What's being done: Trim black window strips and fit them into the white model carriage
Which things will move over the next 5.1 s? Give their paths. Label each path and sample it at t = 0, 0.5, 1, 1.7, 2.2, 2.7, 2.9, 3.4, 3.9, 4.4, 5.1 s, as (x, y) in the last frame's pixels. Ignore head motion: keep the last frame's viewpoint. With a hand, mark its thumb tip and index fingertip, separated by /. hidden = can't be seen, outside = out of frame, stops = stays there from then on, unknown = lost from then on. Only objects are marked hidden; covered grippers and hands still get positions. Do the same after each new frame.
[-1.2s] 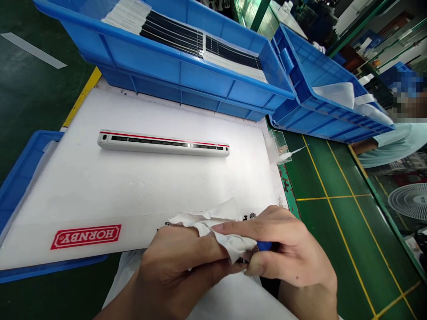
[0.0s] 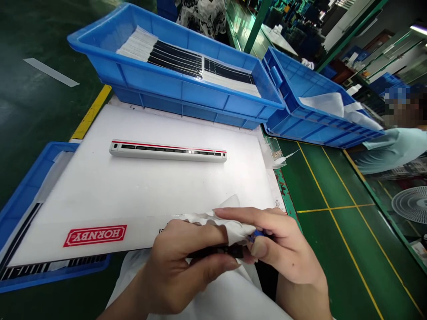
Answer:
black window strip: (217, 252) (216, 210) (209, 228) (212, 235) (221, 240) (224, 241) (225, 241) (226, 240) (224, 237) (220, 232) (211, 229)
white cloth: (225, 224) (215, 194) (221, 206) (226, 212) (234, 219) (237, 221) (237, 222) (239, 221) (237, 219) (233, 215) (224, 213)
blue utility knife: (260, 236) (258, 227) (255, 235) (261, 237) (269, 243) (272, 243) (272, 242) (274, 240) (271, 238) (265, 234) (252, 228)
left hand: (243, 264)/(260, 249) (219, 216)/(225, 209) (227, 232)/(227, 228) (236, 243)/(237, 238) (245, 249)/(248, 244) (248, 250)/(251, 248) (249, 251)/(252, 248) (250, 249)/(255, 243) (247, 244)/(252, 240) (242, 238)/(249, 231) (233, 235)/(234, 229)
right hand: (246, 252)/(217, 214) (256, 209)/(226, 188) (239, 245)/(225, 195) (240, 259)/(220, 207) (248, 267)/(223, 216) (250, 267)/(225, 220) (254, 266)/(226, 222) (253, 266)/(225, 222) (249, 260)/(222, 219) (242, 254)/(219, 215) (223, 261)/(211, 204)

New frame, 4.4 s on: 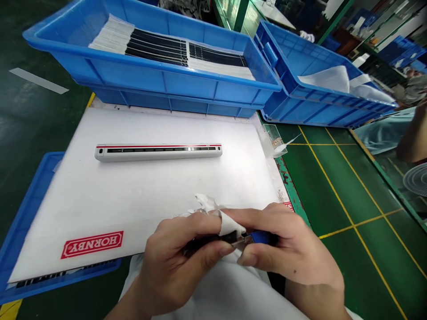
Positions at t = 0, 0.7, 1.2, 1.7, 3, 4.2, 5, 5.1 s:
black window strip: (208, 240) (198, 238) (199, 238) (200, 239) (202, 242) (203, 245) (199, 242) (198, 242)
white cloth: (223, 219) (213, 218) (214, 218) (216, 219) stops
blue utility knife: (260, 237) (244, 234) (245, 235) (247, 235) (250, 238) (251, 239) (247, 237) (247, 236)
left hand: (233, 244)/(240, 238) (222, 243)/(224, 236) (225, 245)/(225, 240) (224, 243)/(225, 240) (229, 246)/(232, 242) (231, 251)/(233, 248) (228, 245)/(227, 244) (227, 244)/(227, 243)
right hand: (234, 263)/(208, 219) (211, 274)/(198, 209) (209, 279)/(198, 209) (209, 285)/(200, 212) (215, 289)/(199, 216) (218, 295)/(199, 221) (211, 282)/(195, 222) (209, 281)/(194, 220)

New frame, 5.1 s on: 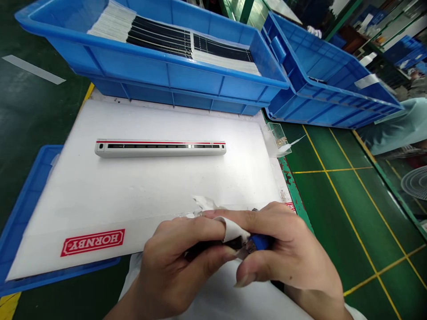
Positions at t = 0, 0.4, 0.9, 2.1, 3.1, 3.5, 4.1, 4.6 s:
right hand: (221, 289)/(203, 223) (217, 282)/(201, 220) (217, 282)/(201, 220) (224, 289)/(203, 222) (223, 275)/(204, 221) (225, 280)/(204, 223) (228, 290)/(206, 228) (223, 277)/(204, 227)

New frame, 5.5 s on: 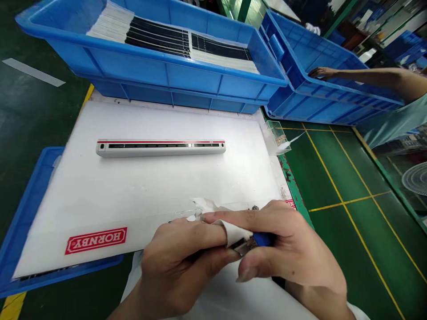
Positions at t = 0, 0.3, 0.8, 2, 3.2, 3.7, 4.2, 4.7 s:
left hand: (240, 254)/(242, 255) (240, 252)/(242, 254) (240, 250)/(242, 253) (236, 250)/(246, 249) (237, 257)/(247, 250) (236, 260)/(250, 253) (240, 266)/(250, 262) unknown
right hand: (223, 281)/(204, 225) (222, 284)/(204, 225) (223, 281)/(206, 222) (219, 268)/(202, 221) (217, 264)/(203, 224) (218, 271)/(203, 227) (228, 265)/(202, 214) unknown

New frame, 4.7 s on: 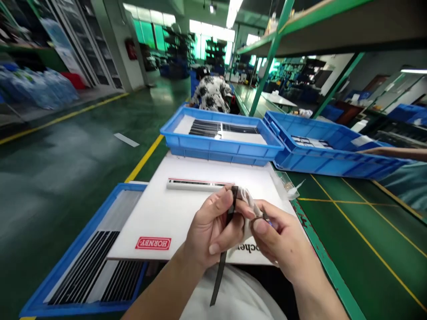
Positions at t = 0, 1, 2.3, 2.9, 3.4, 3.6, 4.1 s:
black window strip: (225, 244) hidden hidden (242, 225) (234, 204) (229, 199) (231, 208)
white cloth: (247, 212) hidden hidden (255, 199) (240, 197) (234, 198) (232, 199)
blue utility knife: (268, 222) hidden hidden (288, 173) (277, 182) (266, 200) (265, 216)

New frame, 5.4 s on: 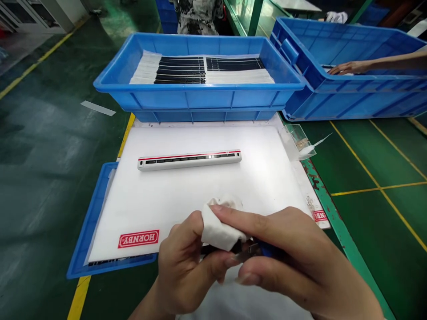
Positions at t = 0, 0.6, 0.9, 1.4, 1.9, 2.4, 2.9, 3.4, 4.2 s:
black window strip: (220, 250) (224, 244) (223, 244) (221, 250) (220, 252) (217, 260) (213, 273) (216, 268) (216, 262)
white cloth: (220, 227) (222, 222) (221, 222) (220, 229) (218, 230) (216, 236) (212, 246) (216, 242) (217, 237)
blue utility knife: (268, 251) (268, 244) (267, 244) (268, 248) (264, 251) (262, 260) (262, 274) (264, 270) (261, 262)
left hand: (238, 255)/(228, 242) (237, 255)/(233, 235) (240, 258)/(234, 243) (239, 259)/(238, 242) (240, 263)/(233, 246) (238, 268)/(230, 252) (236, 283)/(230, 263) (239, 275)/(231, 262) (235, 274)/(229, 260)
right hand: (230, 283)/(209, 216) (229, 276)/(207, 212) (226, 272)/(205, 215) (229, 278)/(203, 216) (225, 279)/(200, 218) (221, 289)/(196, 222) (219, 303)/(192, 233) (222, 297)/(194, 228) (220, 291)/(196, 223)

